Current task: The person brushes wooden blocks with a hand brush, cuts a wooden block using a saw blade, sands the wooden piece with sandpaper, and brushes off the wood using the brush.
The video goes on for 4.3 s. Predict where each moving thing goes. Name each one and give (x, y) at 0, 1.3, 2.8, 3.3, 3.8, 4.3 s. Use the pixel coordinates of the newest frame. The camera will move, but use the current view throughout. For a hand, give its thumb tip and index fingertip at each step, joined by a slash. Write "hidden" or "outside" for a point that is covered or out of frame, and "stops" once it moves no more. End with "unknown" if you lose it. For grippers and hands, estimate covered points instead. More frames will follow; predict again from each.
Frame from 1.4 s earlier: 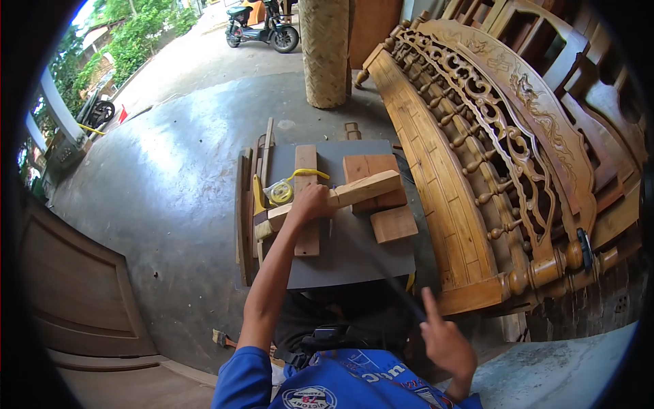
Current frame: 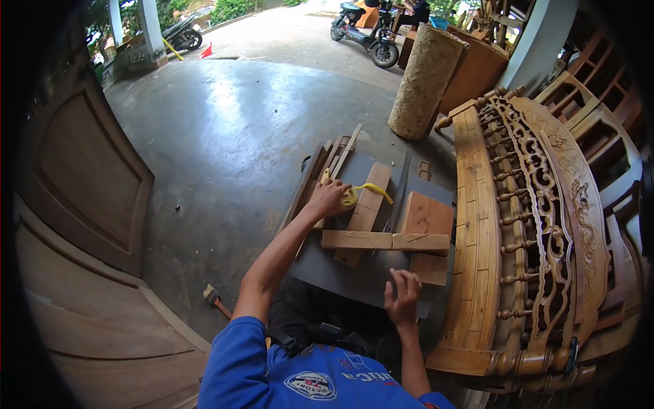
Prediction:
long notched wooden piece: (385, 241) (388, 244) (396, 244) (404, 256) stops
yellow-handled brush: (324, 196) (409, 246) (433, 270) (416, 215) (426, 220) (426, 220)
dark red sandpaper: hidden (328, 220) (328, 220) (326, 222) (323, 224) (417, 237)
left hand: (347, 210)/(349, 187) (376, 255)/(376, 235) (382, 254)/(384, 236) (342, 213)/(333, 204) (323, 226)/(323, 214) (381, 262)/(372, 256)
right hand: (388, 284)/(392, 271) (409, 240)/(405, 237) (438, 259)/(441, 256) (420, 214)/(444, 206) (400, 263)/(405, 247) (417, 244)/(421, 236)

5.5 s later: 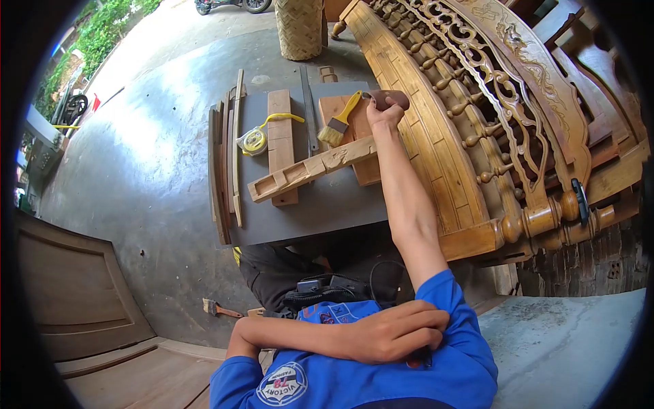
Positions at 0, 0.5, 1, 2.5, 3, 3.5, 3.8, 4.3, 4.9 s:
dark red sandpaper: (389, 101) (384, 122) (342, 156) (324, 143) (386, 123) (334, 147) (340, 146) (371, 131) (340, 133)
left hand: (430, 348)/(437, 340) (318, 178)/(306, 151) (320, 177)/(303, 166) (320, 169)/(304, 158) (316, 171)/(302, 159) (317, 172)/(303, 160) (317, 172)/(304, 160) (318, 173)/(306, 162) (306, 159)/(308, 141)
right hand: (387, 99)/(389, 92) (375, 136)/(369, 115) (348, 159)/(349, 138) (328, 150)/(329, 135) (366, 136)/(371, 117) (329, 171)/(328, 149) (321, 171)/(326, 146) (351, 142)/(356, 123) (330, 168)/(322, 145)

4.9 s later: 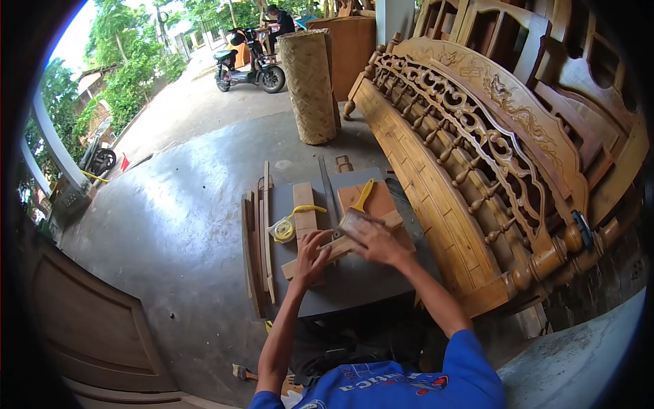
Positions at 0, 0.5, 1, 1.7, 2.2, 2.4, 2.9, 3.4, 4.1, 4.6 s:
dark red sandpaper: (357, 224) (337, 234) (313, 254) (323, 245) (315, 252) (285, 255) (334, 231) (376, 226) (370, 235) (382, 226)
left hand: (330, 248)/(330, 233) (358, 236)/(346, 225) (332, 256)/(310, 240) (343, 249)/(320, 232) (334, 257)/(311, 239) (303, 258)/(279, 248) (344, 250)/(331, 233) (316, 268)/(298, 259) (317, 271)/(303, 262) (314, 273)/(305, 259)
right hand: (351, 253)/(343, 234) (368, 252)/(365, 214) (362, 245)/(370, 227) (370, 247)/(375, 234) (367, 247)/(374, 235) (362, 254)/(374, 234) (336, 244)/(329, 231) (364, 235)/(367, 216) (363, 245)/(367, 224) (368, 240)/(370, 220)

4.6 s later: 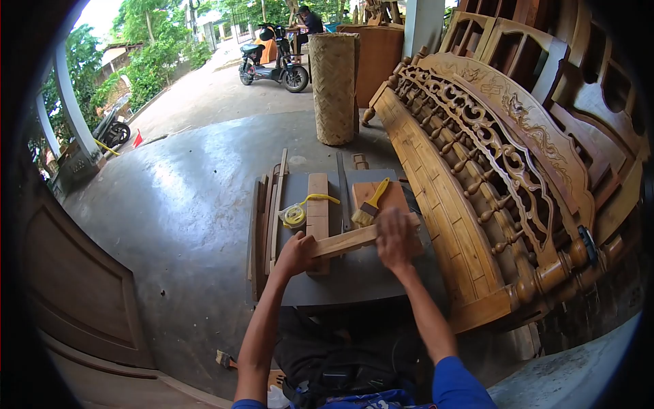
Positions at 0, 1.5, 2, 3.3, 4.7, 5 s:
dark red sandpaper: (394, 222) (390, 223) (373, 224) (415, 221) (406, 217) (407, 219)
right hand: (379, 234)/(384, 214) (379, 240)/(377, 220) (366, 241)/(365, 222) (396, 226)/(399, 207) (377, 234)/(387, 209) (379, 241)/(392, 216)

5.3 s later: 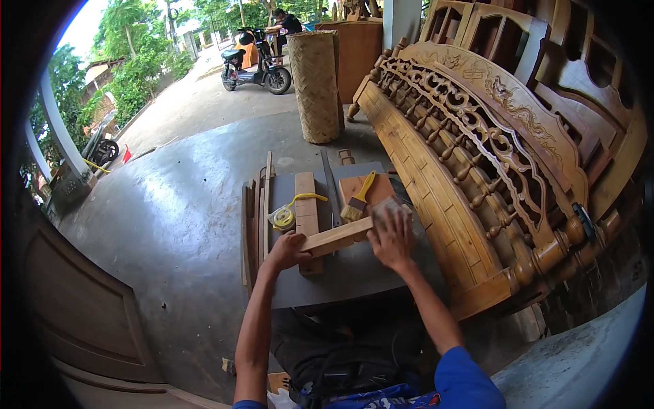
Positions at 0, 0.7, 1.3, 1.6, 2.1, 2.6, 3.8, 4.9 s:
dark red sandpaper: (391, 215) (401, 210) (336, 262) (295, 268) (352, 234) (312, 241) (313, 238) (312, 247)
left hand: (309, 257)/(305, 241) (312, 262)/(304, 247) (356, 304)/(344, 259) (309, 272)/(295, 248) (376, 250)/(350, 217) (342, 258)/(305, 222) (338, 259)/(310, 220) (331, 272)/(315, 235)
right hand: (371, 233)/(375, 213) (385, 220)/(382, 206) (355, 260)/(338, 257) (345, 288)/(345, 261) (376, 237)/(377, 215) (377, 238)/(379, 214) (369, 241)/(378, 216) (376, 241)/(376, 219)

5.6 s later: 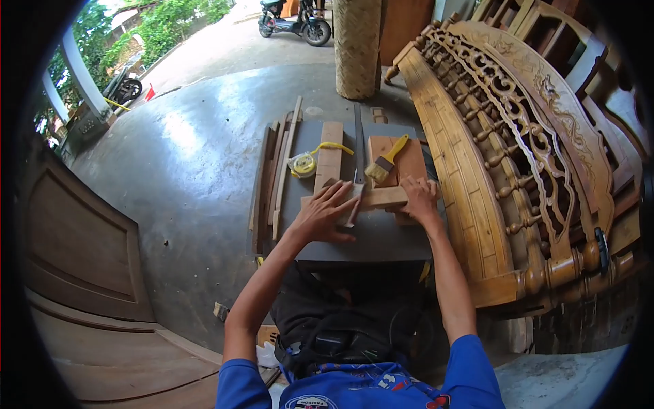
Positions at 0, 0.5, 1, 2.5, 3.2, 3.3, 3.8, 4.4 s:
dark red sandpaper: (346, 203) (324, 212) (365, 200) (373, 173) (373, 195) (410, 186) (413, 191) (391, 187)
left hand: (352, 239)/(358, 195) (326, 247)/(333, 205) (363, 235)/(373, 193) (388, 220)/(388, 184) (335, 218)/(322, 202) stops
right hand: (396, 208)/(401, 185) (400, 206)/(401, 183) (401, 200)/(403, 184) (370, 179)/(368, 166) (368, 199)/(372, 177) (396, 183)/(404, 165) (390, 188)/(396, 173) (365, 192)/(369, 177)

